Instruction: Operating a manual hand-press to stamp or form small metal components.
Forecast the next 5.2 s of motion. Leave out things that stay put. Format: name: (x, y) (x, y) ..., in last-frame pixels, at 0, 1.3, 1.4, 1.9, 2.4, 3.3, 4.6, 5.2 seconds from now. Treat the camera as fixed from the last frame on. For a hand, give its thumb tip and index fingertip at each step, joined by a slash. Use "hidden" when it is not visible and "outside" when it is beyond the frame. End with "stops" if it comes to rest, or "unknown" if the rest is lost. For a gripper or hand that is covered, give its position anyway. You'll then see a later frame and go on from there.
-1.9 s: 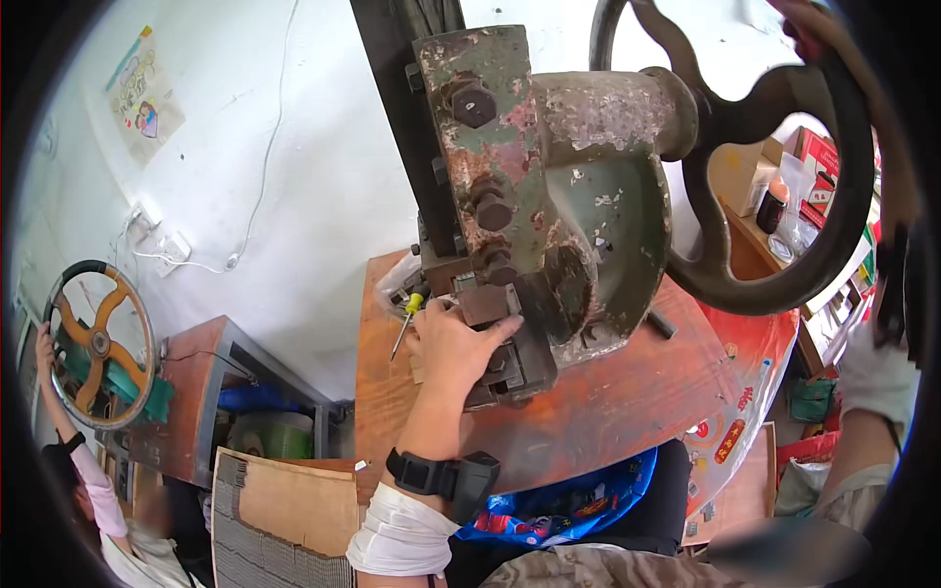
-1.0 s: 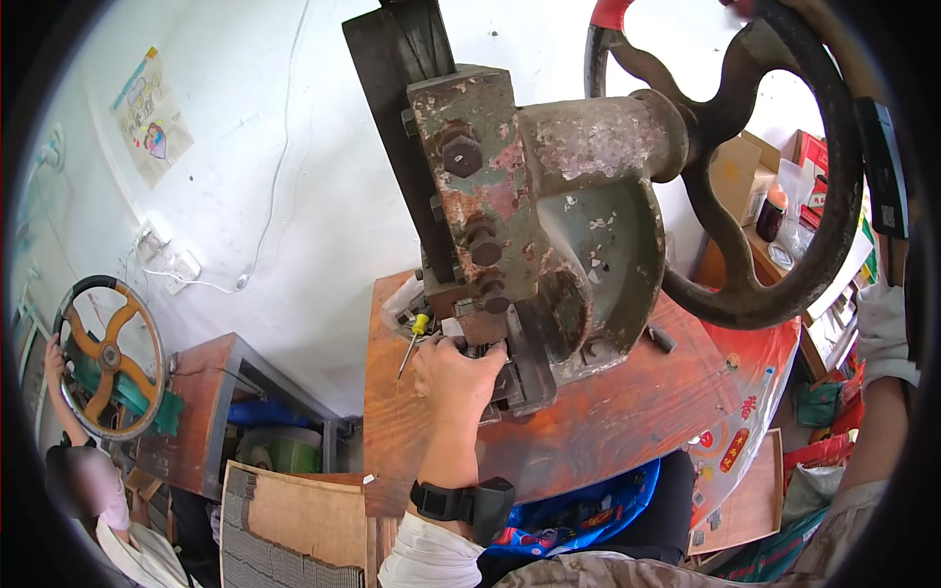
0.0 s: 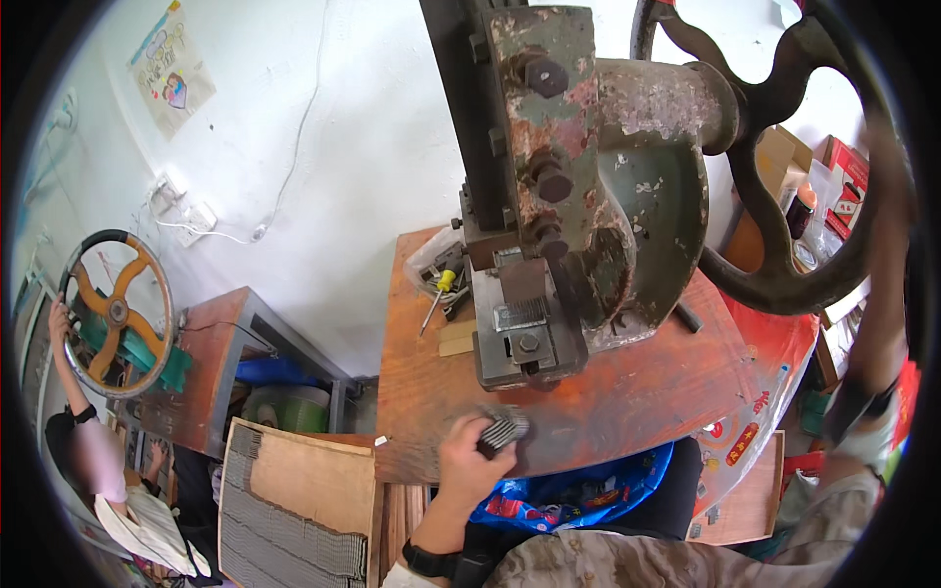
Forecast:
bunch of small grey metal strips: (503, 431) (512, 455) (520, 491) hidden hidden hidden hidden hidden
small brown cardboard piece: (457, 338) (457, 338) (457, 338) (457, 338) (447, 352) (418, 367) stops
narrow bunch of grey metal strips: hidden hidden hidden hidden hidden hidden (498, 443) (530, 438)
left hand: (507, 445)/(488, 424) (510, 461)/(516, 453) (519, 490)/(531, 484) (467, 387)/(461, 365) (465, 375)/(457, 360) (267, 516)/(246, 497) (496, 450)/(499, 432) (519, 448)/(509, 443)
right hand: (786, 334)/(784, 288) (593, 411)/(590, 391) (589, 415)/(585, 396) (595, 416)/(591, 403) (602, 412)/(594, 402) (563, 448)/(547, 429) (519, 445)/(512, 425) (559, 433)/(556, 418)

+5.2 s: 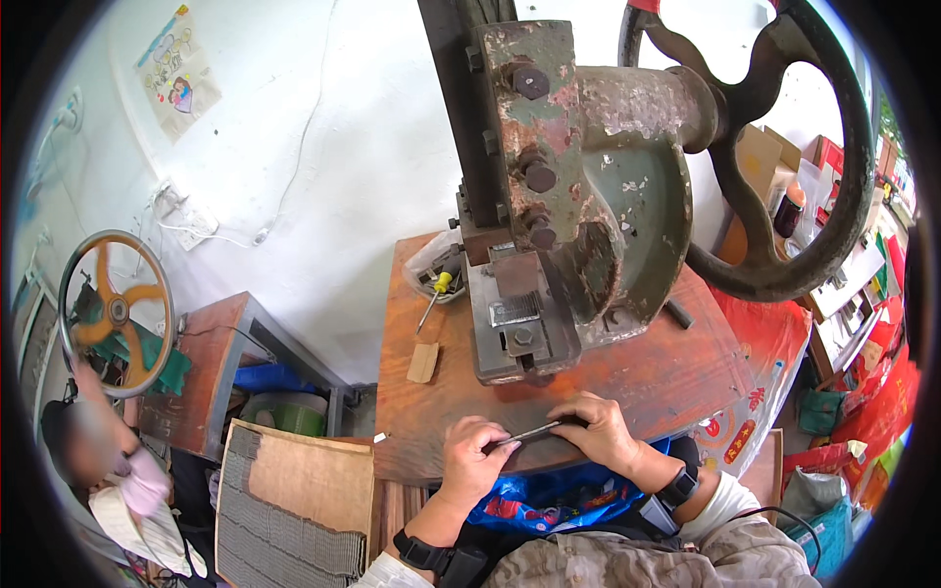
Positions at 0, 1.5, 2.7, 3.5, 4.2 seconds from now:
narrow bunch of grey metal strips: (526, 434) (513, 432) (535, 432) (545, 448) (266, 479)
left hand: (516, 444)/(506, 438) (496, 424)/(495, 419) (524, 442)/(508, 404) (517, 458)/(512, 447) (287, 481)/(276, 474)
right hand: (555, 429)/(552, 413) (538, 441)/(520, 414) (563, 424)/(556, 416) (571, 443)/(564, 419) (581, 514)/(568, 494)

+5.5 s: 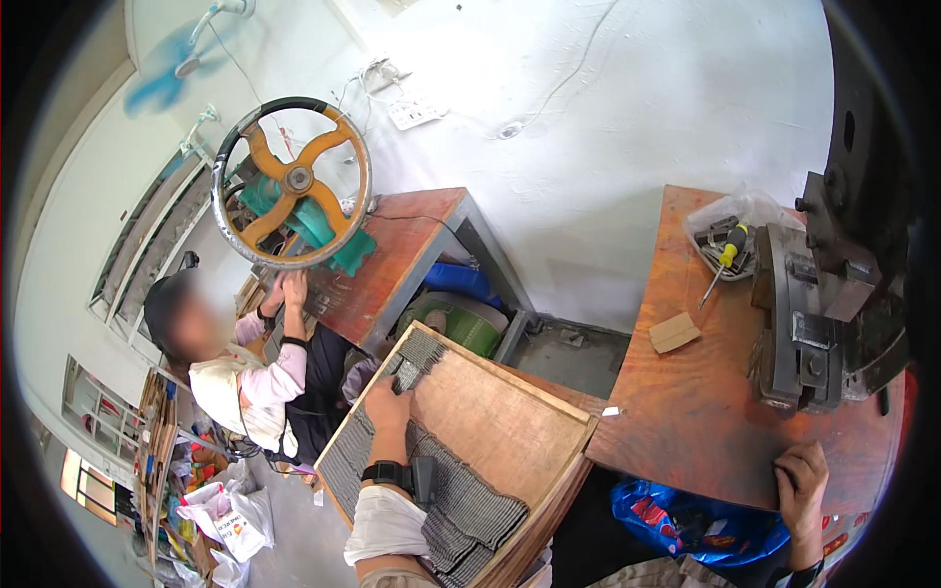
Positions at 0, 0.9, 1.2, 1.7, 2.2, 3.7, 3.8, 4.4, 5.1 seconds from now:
bunch of small grey metal strips: (403, 381) (416, 379) (414, 377) (765, 303) (800, 323) (800, 318) (800, 318) (799, 321) (791, 322)
left hand: (407, 391)/(399, 381) (418, 402)/(401, 387) (421, 397)/(408, 384) (765, 331)/(736, 308) (800, 315)/(790, 319) (774, 298)/(787, 277) (774, 299)/(788, 278) (774, 300)/(785, 276) (771, 318)/(780, 286)
right hand: (781, 473)/(785, 465) (778, 473)/(781, 464) (773, 476)/(775, 467) (764, 475)/(766, 466) (765, 478)/(768, 466) (800, 336)/(827, 302) stops

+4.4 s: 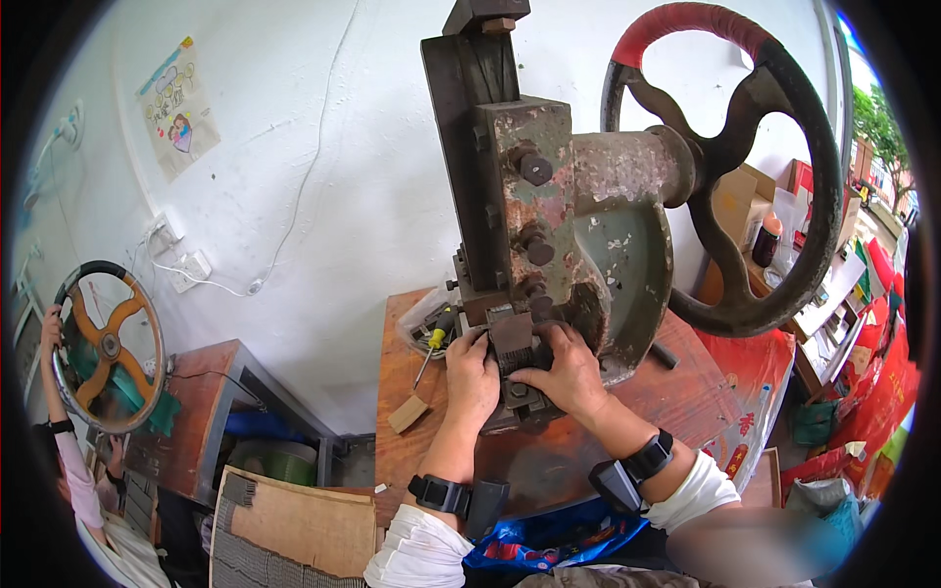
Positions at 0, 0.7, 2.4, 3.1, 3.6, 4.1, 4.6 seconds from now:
bunch of small grey metal strips: (515, 359) (515, 361) (506, 362) (448, 470) (516, 467) (474, 497) hidden
left hand: (486, 354)/(490, 332) (492, 367)/(492, 340) (526, 372)/(486, 341) (465, 476)/(442, 459) (523, 489)/(497, 446) (436, 480)/(480, 481) (524, 553)/(524, 541)
right hand: (518, 376)/(535, 330) (760, 245)/(774, 193) (730, 65)/(735, 71) (753, 339)/(754, 314) (538, 501)/(515, 465) (572, 461)/(570, 438) (581, 459)/(578, 445)

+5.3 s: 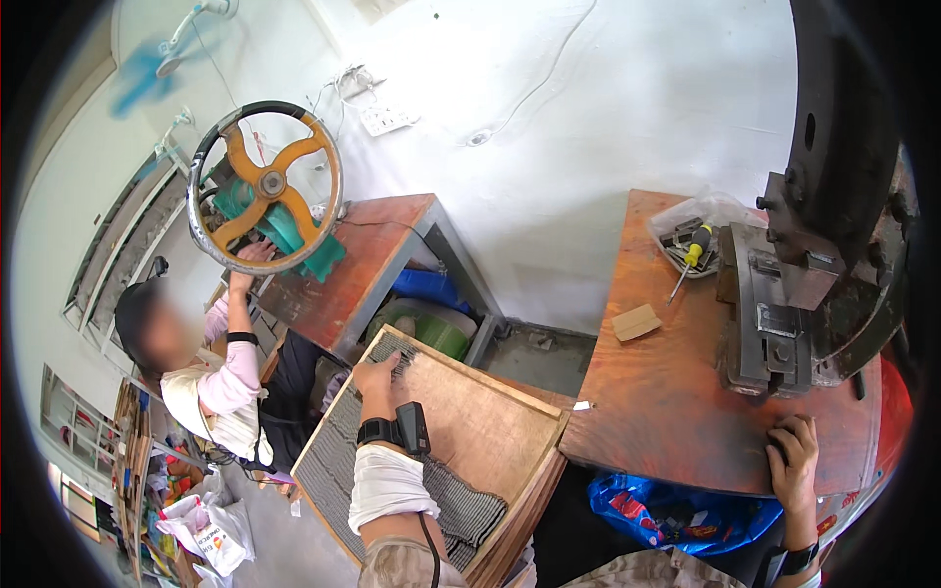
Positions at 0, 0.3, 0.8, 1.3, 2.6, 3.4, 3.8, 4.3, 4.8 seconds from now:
bunch of small grey metal strips: (388, 357) (393, 352) (387, 362) (442, 415) (444, 416) (759, 315) (743, 316) (765, 312) (764, 314)
left hand: (393, 354)/(382, 362) (400, 352)/(390, 356) (395, 371)/(381, 381) (448, 430)/(435, 420) (448, 428)/(437, 423) (778, 310)/(751, 291) (726, 301)/(733, 278) (740, 300)/(751, 274) (732, 308)/(744, 276)
right hand: (772, 452)/(778, 435) (771, 454)/(776, 437) (769, 453)/(775, 436) (769, 452)/(774, 436) (761, 453)/(768, 437) (752, 454)/(758, 435) (786, 404)/(798, 382) (758, 330)/(796, 290) (772, 344)/(790, 303)

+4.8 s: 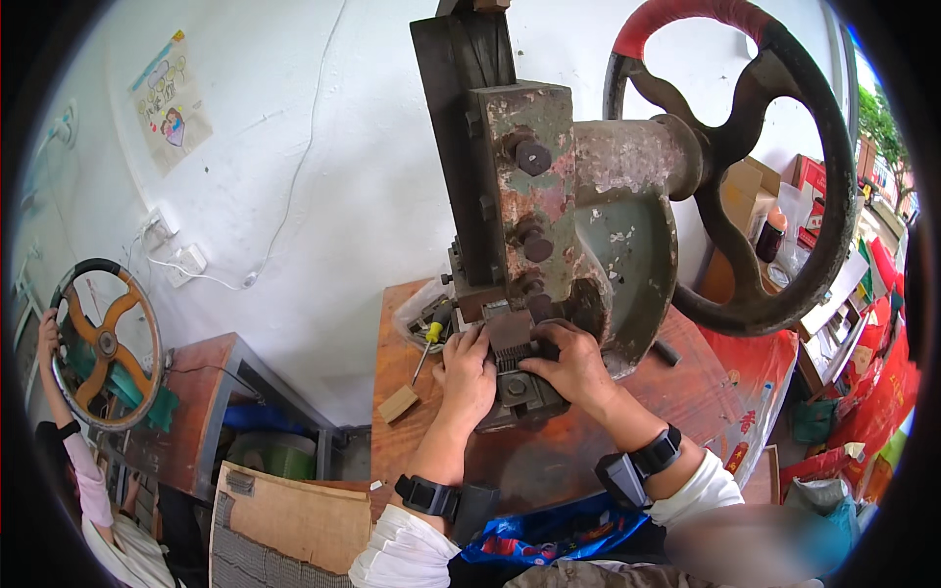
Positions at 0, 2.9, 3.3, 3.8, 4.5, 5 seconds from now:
bunch of small grey metal strips: (513, 354) (422, 446) (520, 467) (458, 492) hidden hidden
left hand: (485, 360)/(487, 330) (443, 455)/(419, 441) (522, 478)/(496, 448) (421, 476)/(470, 472) (330, 516)/(331, 508) (242, 467)/(243, 474)
right hand: (524, 377)/(534, 335) (804, 311)/(804, 277) (638, 441)/(635, 431) (633, 439)/(631, 430) (640, 433)/(638, 427) (652, 428)/(649, 423)

